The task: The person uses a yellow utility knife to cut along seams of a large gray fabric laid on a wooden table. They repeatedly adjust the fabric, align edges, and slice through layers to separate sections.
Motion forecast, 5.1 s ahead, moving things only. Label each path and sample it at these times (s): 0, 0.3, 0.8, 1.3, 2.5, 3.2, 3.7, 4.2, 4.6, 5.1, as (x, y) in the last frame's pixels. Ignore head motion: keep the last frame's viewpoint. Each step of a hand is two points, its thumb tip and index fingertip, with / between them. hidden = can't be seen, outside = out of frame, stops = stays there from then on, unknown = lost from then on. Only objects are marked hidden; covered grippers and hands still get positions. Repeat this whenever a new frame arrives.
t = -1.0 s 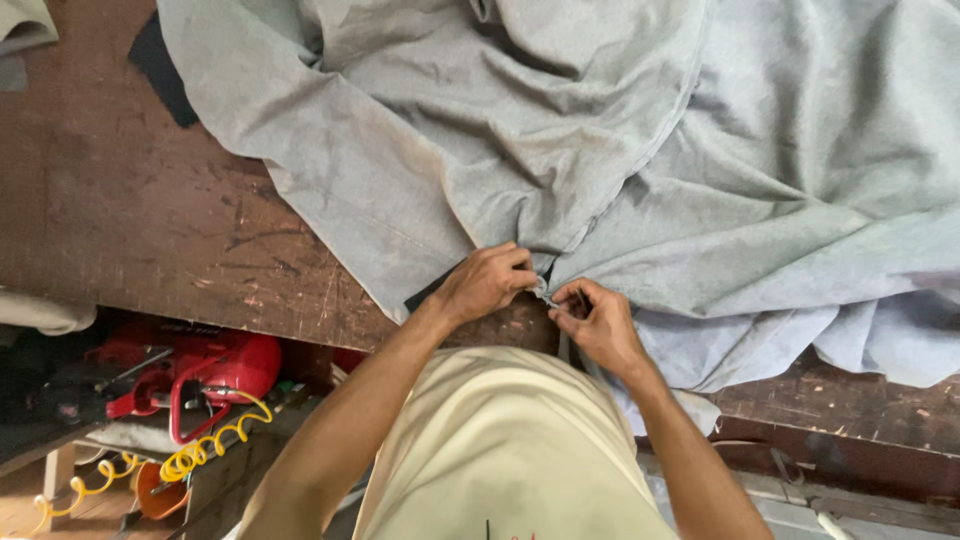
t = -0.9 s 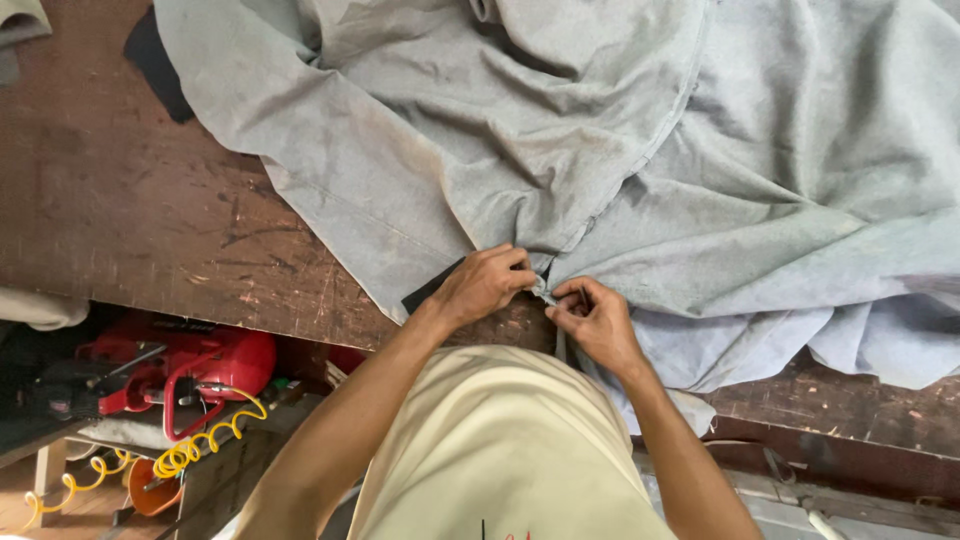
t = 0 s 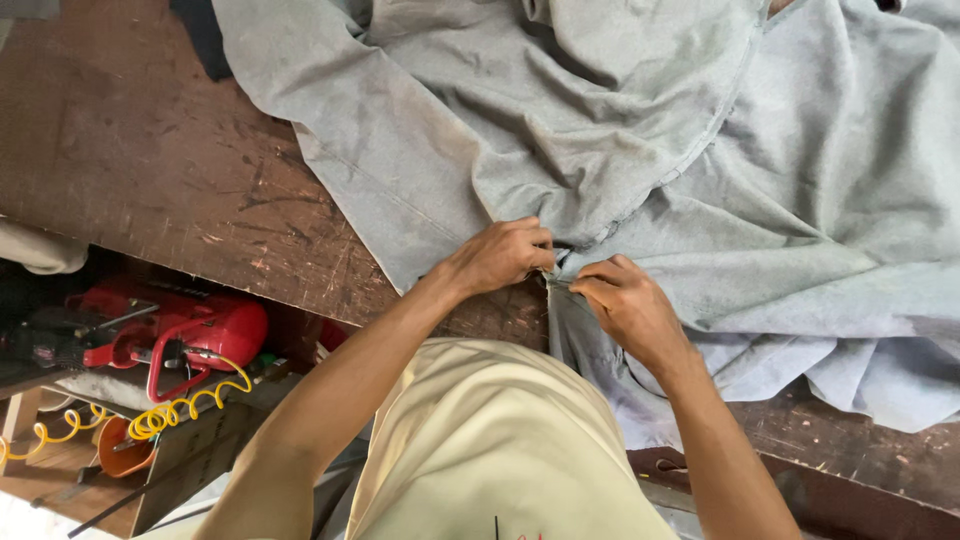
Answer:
large gray fabric: (653, 150) (648, 144) (638, 145) (630, 149) (656, 137) (653, 142) (650, 139) (650, 123) (631, 130) (609, 135)
yellow utility knife: hidden hidden hidden hidden (600, 294) (558, 314) (535, 335) (662, 317) (675, 337) hidden
left hand: (528, 263)/(546, 265) (530, 262)/(547, 263) (532, 261)/(541, 262) (528, 262)/(540, 260) (513, 284)/(539, 274) (527, 282)/(524, 277) (514, 217)/(510, 219) (453, 212)/(452, 213) (408, 210)/(408, 206) (447, 303)/(460, 226)
right hand: (586, 299)/(576, 288) (587, 298)/(565, 285) (562, 301)/(558, 299) (566, 308)/(559, 306) (604, 274)/(605, 263) (549, 292)/(547, 281) (525, 312)/(524, 301) (673, 299)/(672, 277) (641, 327)/(648, 314) (640, 349)/(676, 357)

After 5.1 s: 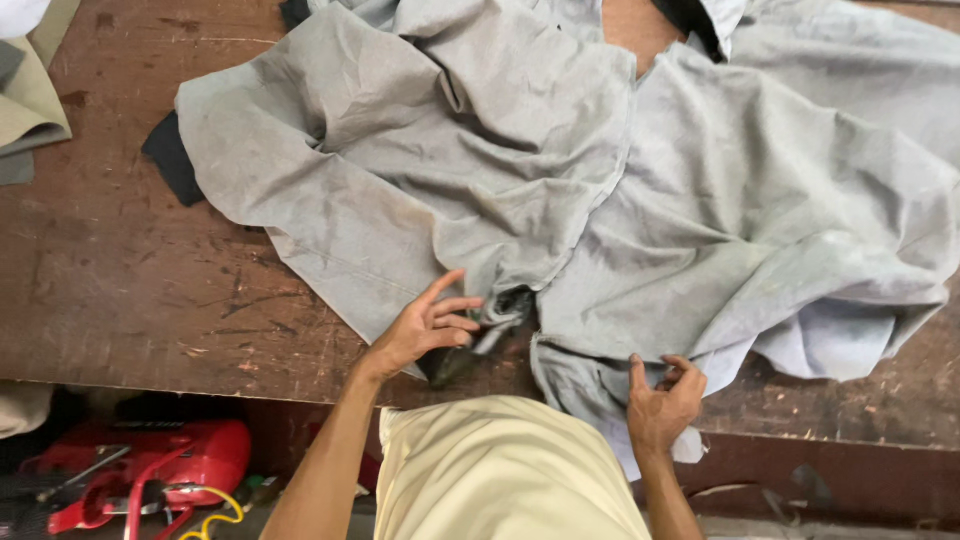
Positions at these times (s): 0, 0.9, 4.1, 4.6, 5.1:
large gray fabric: (567, 187) (552, 165) (599, 153) (580, 163) (506, 133)
left hand: (466, 339)/(464, 276) (309, 260)/(274, 184) (618, 273)/(604, 245) (365, 270)/(333, 248) (413, 252)/(404, 228)
right hand: (635, 359)/(666, 359) (677, 349)/(688, 351) unknown

